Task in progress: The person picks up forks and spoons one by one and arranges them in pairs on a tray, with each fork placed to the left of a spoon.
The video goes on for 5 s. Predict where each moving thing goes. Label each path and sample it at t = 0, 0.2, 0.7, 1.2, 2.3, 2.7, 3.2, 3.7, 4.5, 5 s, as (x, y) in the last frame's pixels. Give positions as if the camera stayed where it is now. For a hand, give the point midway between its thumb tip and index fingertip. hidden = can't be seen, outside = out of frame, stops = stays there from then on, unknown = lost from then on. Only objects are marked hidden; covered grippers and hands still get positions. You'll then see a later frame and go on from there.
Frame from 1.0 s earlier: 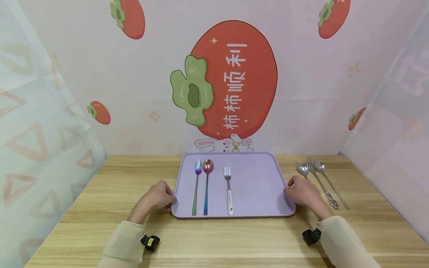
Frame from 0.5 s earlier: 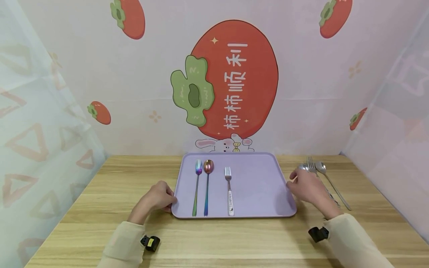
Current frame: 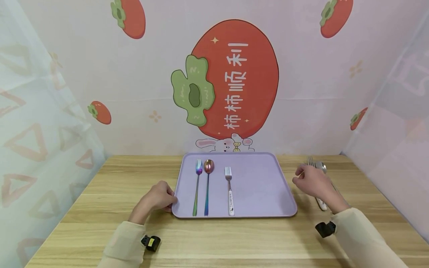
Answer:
spoon with white patterned handle: (313, 187) (313, 187) (313, 187) (313, 186) (313, 187) (312, 187) (313, 185) (310, 181) (303, 175) (290, 175)
right hand: (294, 179) (298, 177) (307, 177) (311, 182) (312, 187) (312, 187) (312, 186) (309, 182) (303, 177) (290, 176)

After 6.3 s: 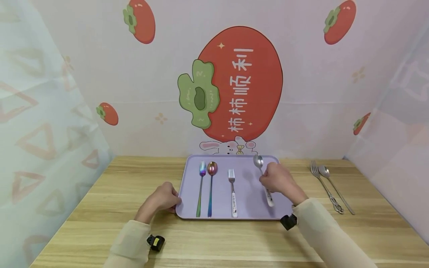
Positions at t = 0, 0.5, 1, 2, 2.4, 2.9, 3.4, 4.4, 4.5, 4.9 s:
spoon with white patterned handle: (264, 181) (256, 183) (249, 187) (244, 193) stops
right hand: (263, 184) (255, 186) (247, 188) (241, 193) (241, 193) (241, 194) (241, 194) (241, 191) (241, 190) (246, 187)

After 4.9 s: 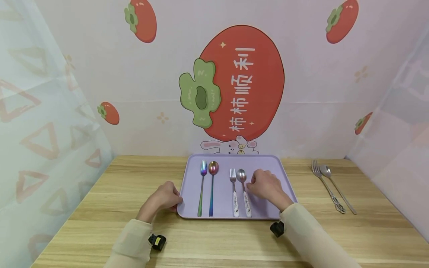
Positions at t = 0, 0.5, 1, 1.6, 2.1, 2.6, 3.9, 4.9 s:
right hand: (248, 187) (256, 184) (264, 183) (274, 180) (284, 178) (293, 177) (313, 181) (321, 180)

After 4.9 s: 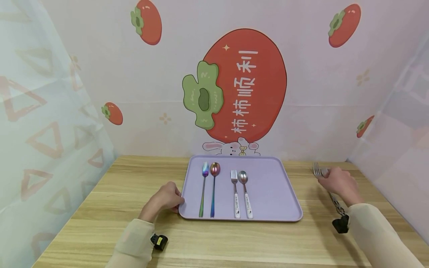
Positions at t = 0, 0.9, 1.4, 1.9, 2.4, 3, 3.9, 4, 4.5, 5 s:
right hand: (322, 182) (324, 189) (325, 190) (327, 191) (328, 191) (328, 191) (327, 190) (327, 190) (326, 188) (327, 184)

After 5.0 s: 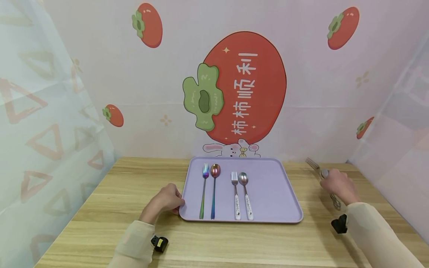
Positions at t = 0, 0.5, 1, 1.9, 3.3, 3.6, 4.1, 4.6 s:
silver fork with ornate handle: (326, 184) (322, 178) (320, 174) (298, 175) (278, 184) (275, 187) (271, 189) (269, 189)
right hand: (327, 186) (324, 181) (321, 177) (300, 177) (279, 187) (274, 189) (270, 191) (266, 191)

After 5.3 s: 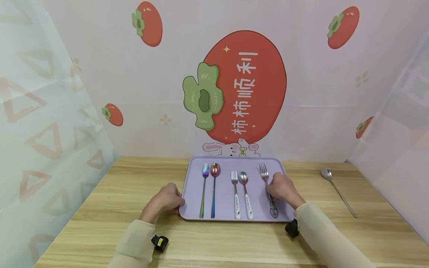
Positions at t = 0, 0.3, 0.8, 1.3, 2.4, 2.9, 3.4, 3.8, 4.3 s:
right hand: (268, 191) (268, 193) (268, 195) (267, 196) (270, 181) (279, 180) (291, 177) (299, 177) (311, 177)

